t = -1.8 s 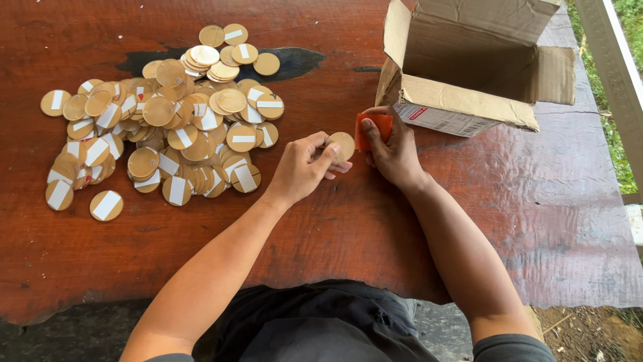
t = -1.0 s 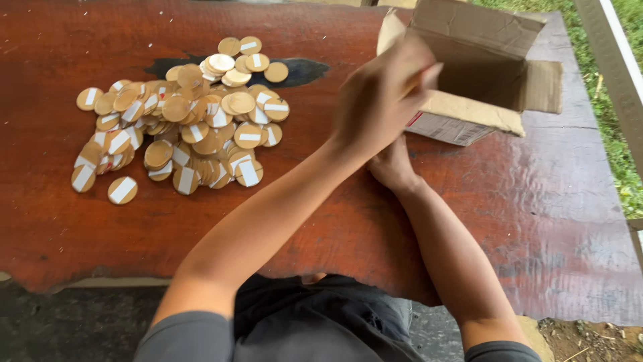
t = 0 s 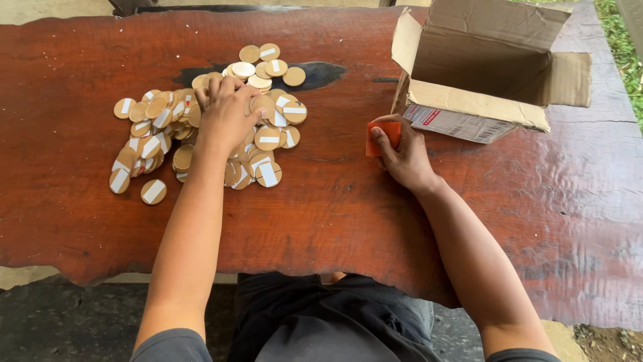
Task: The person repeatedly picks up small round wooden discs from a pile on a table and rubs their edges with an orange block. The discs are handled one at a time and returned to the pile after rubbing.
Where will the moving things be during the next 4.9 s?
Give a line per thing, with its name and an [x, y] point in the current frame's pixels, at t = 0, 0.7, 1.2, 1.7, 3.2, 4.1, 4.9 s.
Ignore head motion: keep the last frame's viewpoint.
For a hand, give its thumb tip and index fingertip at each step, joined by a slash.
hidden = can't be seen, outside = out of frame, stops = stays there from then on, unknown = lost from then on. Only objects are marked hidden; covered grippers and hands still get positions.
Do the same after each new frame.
orange sanding block: [383, 138] [381, 145] [377, 149] [380, 140] [372, 151] stops
round wooden disc: [262, 106] [306, 128] [356, 144] [348, 143] [351, 157] stops
left hand: [261, 113]/[258, 96] [300, 112]/[309, 101] [348, 131]/[354, 125] [344, 136]/[345, 134] [352, 148]/[354, 149] [351, 145]/[354, 146] [350, 142]/[354, 145]
right hand: [377, 128]/[372, 123] [374, 131]/[366, 122] [368, 136]/[362, 136] [367, 136]/[364, 126] [361, 143]/[360, 143] stops

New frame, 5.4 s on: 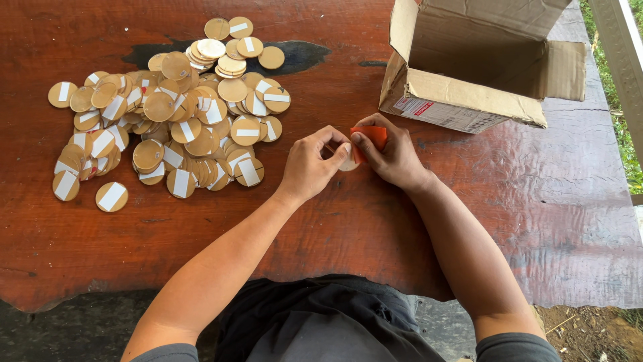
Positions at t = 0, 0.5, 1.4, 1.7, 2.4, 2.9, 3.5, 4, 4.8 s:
round wooden disc: [348, 157] [346, 155] [347, 156] [345, 155] [341, 142] [343, 139] [348, 149] [343, 138] [345, 151]
left hand: [346, 144]/[348, 144] [343, 138]/[345, 140] [346, 144]/[348, 144] [343, 139]/[345, 139] [336, 131]/[339, 132] [335, 129]/[342, 125] [345, 138]/[352, 137] [331, 129]/[340, 128] [342, 136]/[344, 135]

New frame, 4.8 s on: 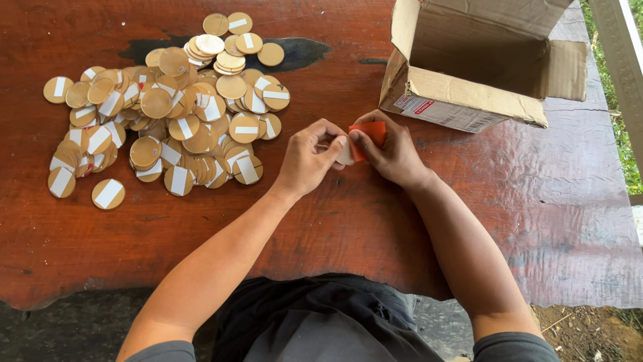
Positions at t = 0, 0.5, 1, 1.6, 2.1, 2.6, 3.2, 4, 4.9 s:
orange sanding block: [368, 138] [380, 132] [371, 136] [376, 140] [372, 143] [371, 145] [372, 145] [378, 141] [370, 147]
round wooden disc: [345, 150] [353, 153] [348, 152] [337, 137] [343, 148] [340, 145] [344, 155] [338, 145] [339, 142]
left hand: [342, 135]/[344, 134] [350, 143]/[352, 143] [348, 139]/[350, 140] [342, 138]/[342, 133] [350, 148]/[352, 146] [345, 144]/[348, 148] [350, 156]/[349, 158] [348, 155]/[349, 148] [352, 147]/[348, 154]
right hand: [351, 134]/[352, 129] [368, 119]/[366, 115] [356, 130]/[354, 126] [363, 127]/[360, 129] [360, 135]/[358, 137] [357, 138]/[356, 142] [358, 140]/[358, 141] [366, 127]/[364, 131] [356, 142]/[358, 142]

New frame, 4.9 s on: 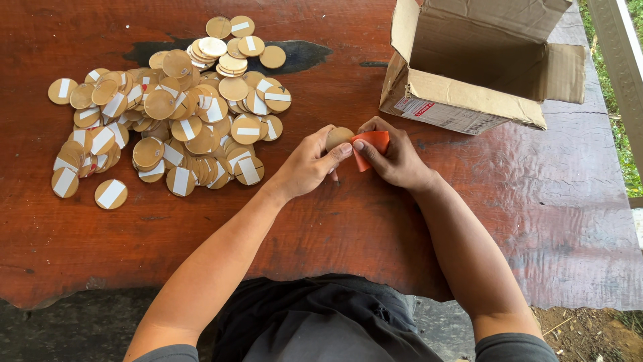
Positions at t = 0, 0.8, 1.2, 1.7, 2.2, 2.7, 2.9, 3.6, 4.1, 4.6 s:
orange sanding block: [371, 147] [369, 149] [368, 149] [377, 142] [383, 136] [383, 137] [382, 138] [374, 150] [370, 144] [367, 144]
round wooden disc: [340, 142] [340, 145] [339, 148] [342, 148] [340, 143] [337, 144] [335, 142] [325, 126] [339, 135] [339, 136]
left hand: [352, 147]/[349, 154] [349, 147]/[346, 152] [351, 153]/[347, 157] [351, 155]/[348, 157] [347, 149]/[351, 148] [351, 161]/[351, 148] [352, 153]/[348, 154] [327, 118]/[333, 131] [341, 135]/[339, 147] [337, 134]/[339, 151]
right hand: [357, 142]/[359, 143] [355, 145]/[358, 146] [354, 146]/[357, 149] [364, 131]/[365, 137] [376, 121]/[373, 129] [375, 121]/[373, 130] [375, 122]/[373, 130] [359, 141]/[361, 152] [354, 141]/[357, 143] [351, 142]/[357, 143]

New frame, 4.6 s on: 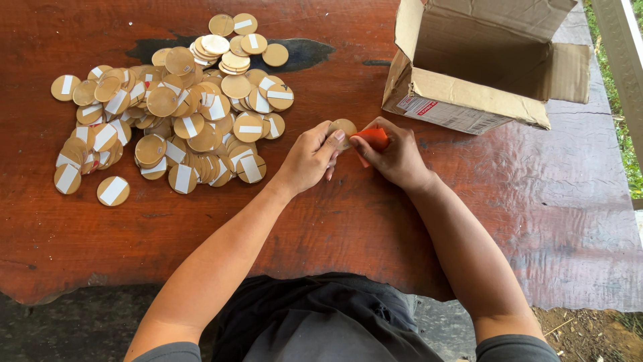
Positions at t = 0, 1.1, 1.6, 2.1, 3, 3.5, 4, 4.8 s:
left hand: [341, 132]/[342, 149] [338, 130]/[341, 145] [344, 134]/[342, 151] [342, 133]/[341, 149] [345, 143]/[345, 144] [343, 148]/[343, 150] [345, 135]/[346, 150] [347, 147]/[346, 143]

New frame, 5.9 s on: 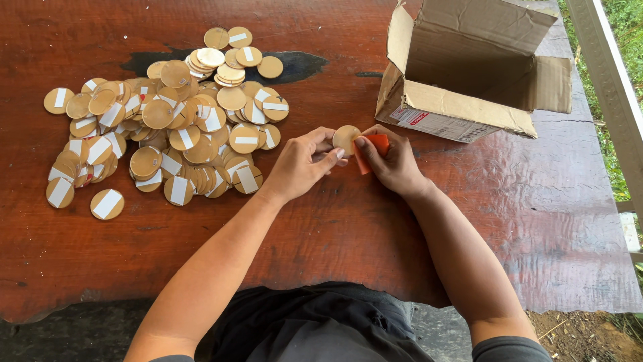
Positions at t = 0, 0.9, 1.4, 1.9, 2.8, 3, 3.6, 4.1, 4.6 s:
orange sanding block: [372, 150] [363, 150] [364, 150] [364, 151] [364, 150] [364, 150] [365, 146] [361, 149] [370, 136]
right hand: [360, 139]/[356, 146] [349, 150]/[353, 138] [349, 150]/[353, 138] [347, 152]/[352, 139] [352, 144]/[350, 144] [353, 144]/[350, 143] [352, 144]/[355, 136] [345, 148]/[366, 135] [352, 137]/[365, 120]

